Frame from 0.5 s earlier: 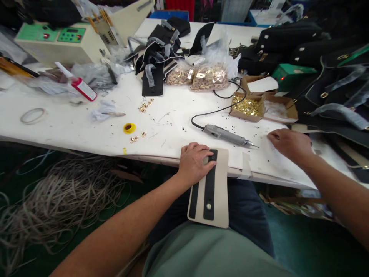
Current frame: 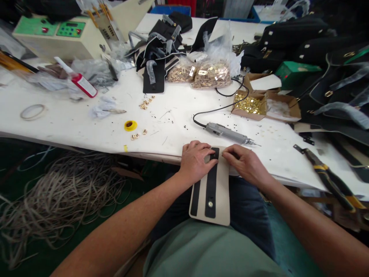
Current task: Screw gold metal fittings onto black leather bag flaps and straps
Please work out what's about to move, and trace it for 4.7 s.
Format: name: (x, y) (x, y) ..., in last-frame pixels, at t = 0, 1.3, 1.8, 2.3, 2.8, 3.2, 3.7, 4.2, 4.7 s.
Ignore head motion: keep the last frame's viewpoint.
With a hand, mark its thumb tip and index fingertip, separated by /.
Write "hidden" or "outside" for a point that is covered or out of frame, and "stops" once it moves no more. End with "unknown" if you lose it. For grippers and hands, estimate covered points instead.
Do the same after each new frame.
gray electric screwdriver: (228, 134) (228, 134) (228, 134) (225, 132) (259, 118) (247, 122) (243, 125) (240, 128) (237, 128)
small gold screw: (223, 155) (214, 154) (214, 153) (214, 156) (215, 156) hidden hidden hidden hidden
right hand: (226, 154)/(225, 156) (216, 154)/(216, 157) (216, 154)/(216, 155) (227, 137)/(228, 129) (230, 125)/(233, 130) (220, 130)/(226, 139) (214, 135)/(219, 141) (211, 143)/(218, 145) (210, 138)/(220, 143)

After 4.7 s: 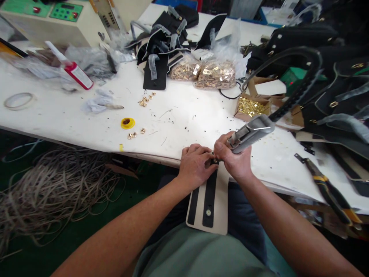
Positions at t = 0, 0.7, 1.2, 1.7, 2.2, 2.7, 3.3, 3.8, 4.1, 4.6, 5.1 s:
black and beige leather flap with gold fittings: (209, 195) (210, 193) (209, 193) (210, 195) (210, 191) (213, 189) (216, 195) (225, 196) (225, 201) (228, 206) (230, 189)
gray electric screwdriver: (247, 136) (253, 139) (252, 138) (250, 137) (240, 139) (257, 150) stops
left hand: (218, 165)/(216, 157) (218, 164)/(217, 158) (218, 164)/(216, 158) (218, 166)/(216, 159) (217, 167)/(213, 161) (218, 167)/(213, 161) (209, 179)/(212, 173) (220, 180)/(223, 176) (221, 180)/(223, 182) (226, 179)/(228, 174) (223, 171)/(227, 172)
right hand: (216, 143)/(224, 149) (220, 145)/(227, 149) (217, 146)/(225, 150) (216, 145)/(222, 152) (238, 142)/(240, 135) (225, 192)/(223, 184) (227, 210)/(224, 198) (231, 183)/(228, 182) (232, 183)/(224, 182) (247, 172)/(241, 163) (247, 186)/(235, 179)

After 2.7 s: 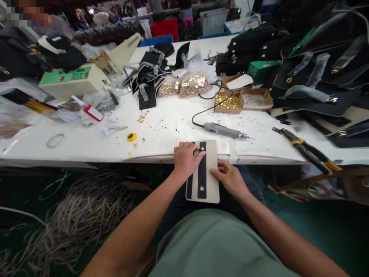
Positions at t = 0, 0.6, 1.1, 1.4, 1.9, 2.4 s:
black and beige leather flap with gold fittings: (203, 172) (195, 167) (203, 167) (203, 170) (206, 173) (207, 163)
left hand: (204, 153)/(199, 150) (189, 157)/(194, 155) (196, 156)/(202, 156) (196, 155)/(202, 159) (198, 153)/(204, 152) (198, 150)/(205, 152)
right hand: (211, 170)/(211, 166) (201, 173)/(197, 165) (205, 156)/(203, 157) (205, 156)/(201, 158) (214, 145)/(212, 142) (217, 155)/(212, 156)

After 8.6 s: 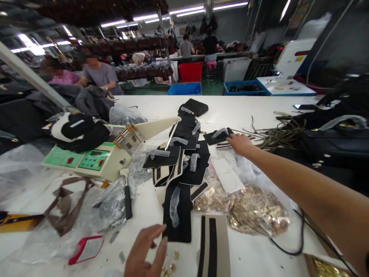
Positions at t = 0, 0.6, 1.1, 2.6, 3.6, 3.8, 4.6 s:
black leather flap with wrapped handle: (219, 136) (216, 135) (223, 132) (257, 241) stops
black leather flap with wrapped handle: (161, 156) (161, 156) (161, 156) (168, 163) (223, 272) stops
black leather flap with wrapped handle: hidden hidden hidden hidden (162, 176) (163, 178) (173, 214)
black leather flap with wrapped handle: hidden hidden hidden hidden (182, 169) (182, 169) (196, 214)
right hand: (234, 145)/(228, 141) (224, 141)/(222, 138) (222, 140)/(221, 136) (181, 157)/(178, 162) (278, 218)/(272, 204) (202, 178)/(200, 167) (200, 219)/(194, 212)

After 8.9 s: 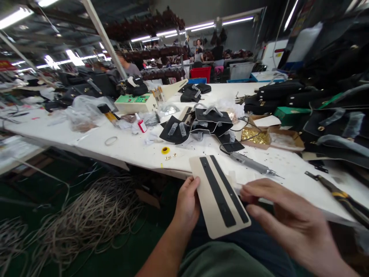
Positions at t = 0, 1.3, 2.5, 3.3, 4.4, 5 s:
black leather flap with striped beige backing: (219, 195) (171, 204) (189, 197) (233, 193) (227, 186) (227, 206)
gold metal ring fitting: hidden (173, 158) (203, 165) (232, 186) hidden hidden
left hand: (202, 178)/(201, 180) (172, 190)/(175, 189) (190, 187)/(189, 186) (230, 189)/(228, 186) (229, 202)/(223, 180) (222, 182)/(214, 171)

